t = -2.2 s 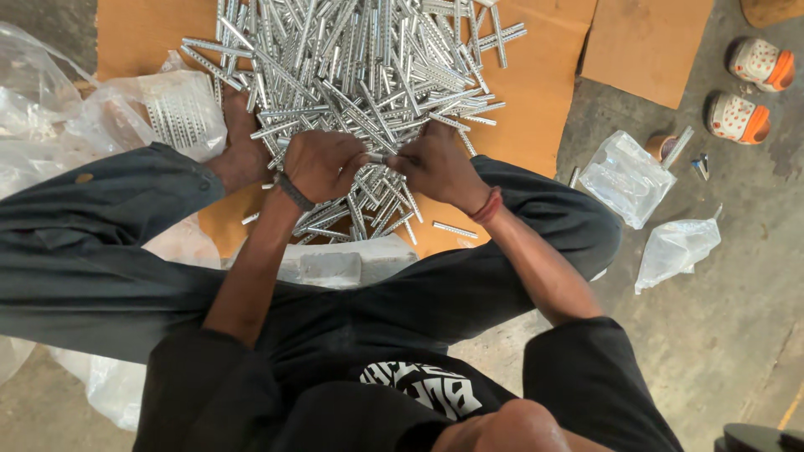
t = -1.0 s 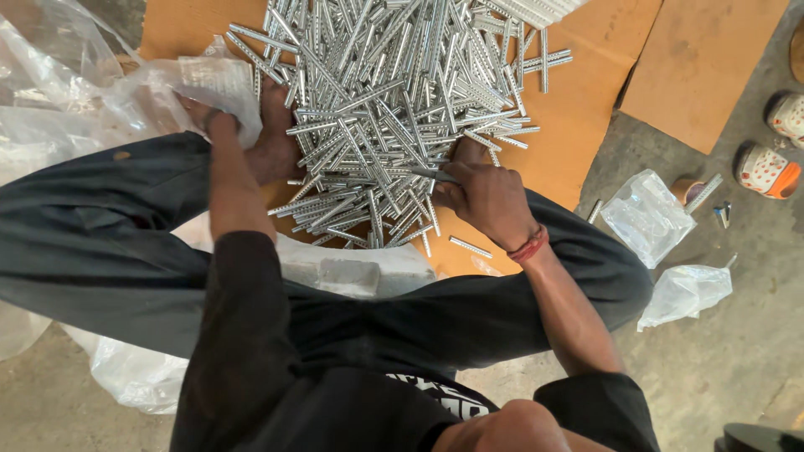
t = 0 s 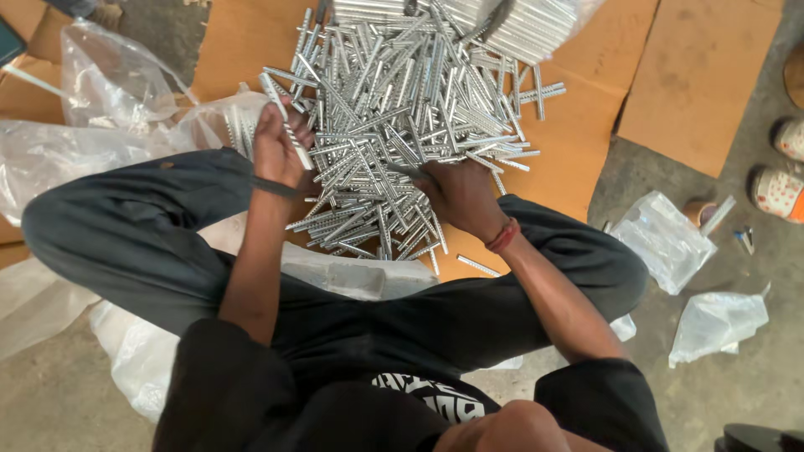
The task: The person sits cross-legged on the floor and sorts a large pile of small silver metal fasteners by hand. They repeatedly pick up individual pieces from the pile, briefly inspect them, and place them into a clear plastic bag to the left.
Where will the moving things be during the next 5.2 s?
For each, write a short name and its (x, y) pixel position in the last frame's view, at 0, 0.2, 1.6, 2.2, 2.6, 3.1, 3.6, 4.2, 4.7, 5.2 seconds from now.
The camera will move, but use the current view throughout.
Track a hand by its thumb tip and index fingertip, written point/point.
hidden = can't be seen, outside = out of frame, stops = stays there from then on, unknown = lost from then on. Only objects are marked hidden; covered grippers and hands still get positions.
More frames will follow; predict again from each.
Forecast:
dark slim metal hand tool: (407, 172) (415, 170) (383, 208) (386, 207) (385, 208) (397, 181) (399, 169) (402, 176) (383, 186) (384, 191)
silver perforated metal tube: (286, 122) (324, 128) hidden hidden hidden hidden hidden hidden hidden hidden
silver perforated metal tube: hidden hidden hidden hidden hidden (317, 129) (358, 151) (325, 70) hidden hidden
left hand: (272, 108)/(283, 103) (316, 115)/(319, 105) (244, 129)/(229, 129) (259, 126)/(254, 124) (264, 138)/(263, 136) (314, 138)/(320, 127) (365, 158)/(375, 151) (328, 113)/(328, 83) (239, 132)/(234, 133) (263, 130)/(250, 131)
right hand: (416, 181)/(427, 182) (419, 180)/(427, 181) (392, 208)/(390, 229) (393, 205)/(387, 227) (392, 209)/(389, 227) (403, 192)/(410, 200) (411, 185)/(418, 181) (409, 184)/(409, 206) (395, 195)/(397, 220) (391, 199)/(393, 221)

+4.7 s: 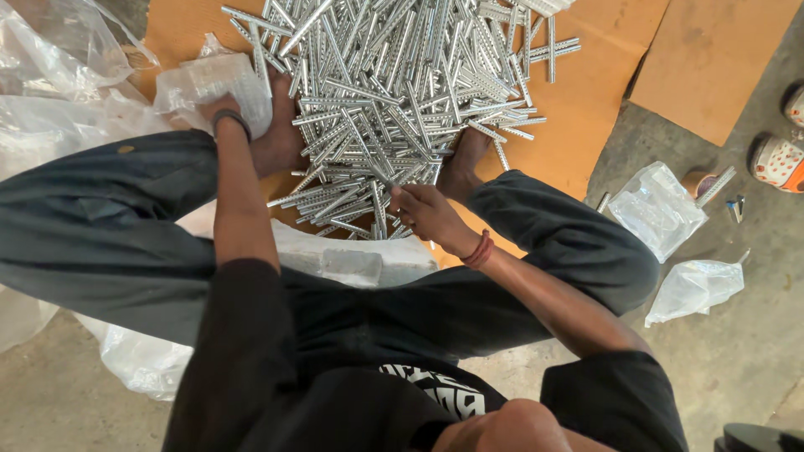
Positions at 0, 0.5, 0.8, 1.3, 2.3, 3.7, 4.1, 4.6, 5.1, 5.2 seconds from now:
dark slim metal hand tool: (382, 177) (382, 183) (389, 184) (396, 197) (390, 189) (376, 206) (378, 205) (426, 151) (417, 192) (410, 201)
silver perforated metal tube: hidden hidden hidden (269, 104) (352, 146) hidden hidden hidden hidden hidden
silver perforated metal tube: hidden hidden hidden hidden hidden hidden (277, 109) (361, 150) (381, 186) (376, 190)
left hand: (208, 96)/(203, 96) (236, 94)/(221, 93) (230, 87)/(231, 85) (307, 110)/(299, 104) (315, 102)/(337, 118) (259, 89)/(255, 91) (282, 117)/(274, 112) (380, 154)/(380, 135) (394, 194)/(396, 177) (400, 199)/(388, 188)
right hand: (395, 188)/(397, 214) (391, 193)/(393, 216) (398, 194)/(400, 215) (398, 206)/(413, 211) (391, 194)/(400, 209) (383, 218)/(399, 225) (384, 216)/(401, 222) (434, 168)/(443, 180) (423, 196)/(436, 201) (417, 202)/(429, 212)

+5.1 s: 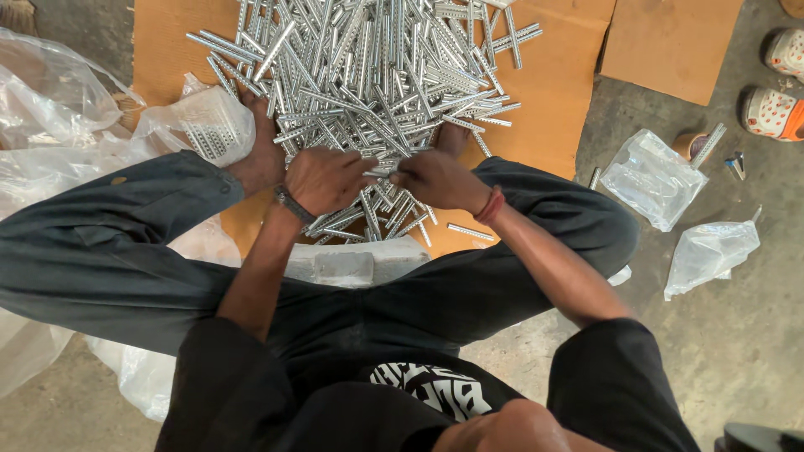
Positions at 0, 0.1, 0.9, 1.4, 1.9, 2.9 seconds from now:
dark slim metal hand tool: (387, 175) (383, 186) (398, 137) (387, 156) (381, 166) (373, 180)
silver perforated metal tube: (352, 173) (349, 179) (268, 42) hidden hidden hidden
left hand: (365, 180)/(365, 164) (372, 185)/(360, 176) (279, 69)/(280, 51) (235, 126)/(217, 122) (268, 152)/(254, 144) (346, 171)/(344, 164)
right hand: (393, 177)/(407, 181) (389, 184)/(404, 194) (407, 147)/(421, 148) (392, 166)/(411, 165) (386, 174)/(405, 173) (374, 187)/(385, 188)

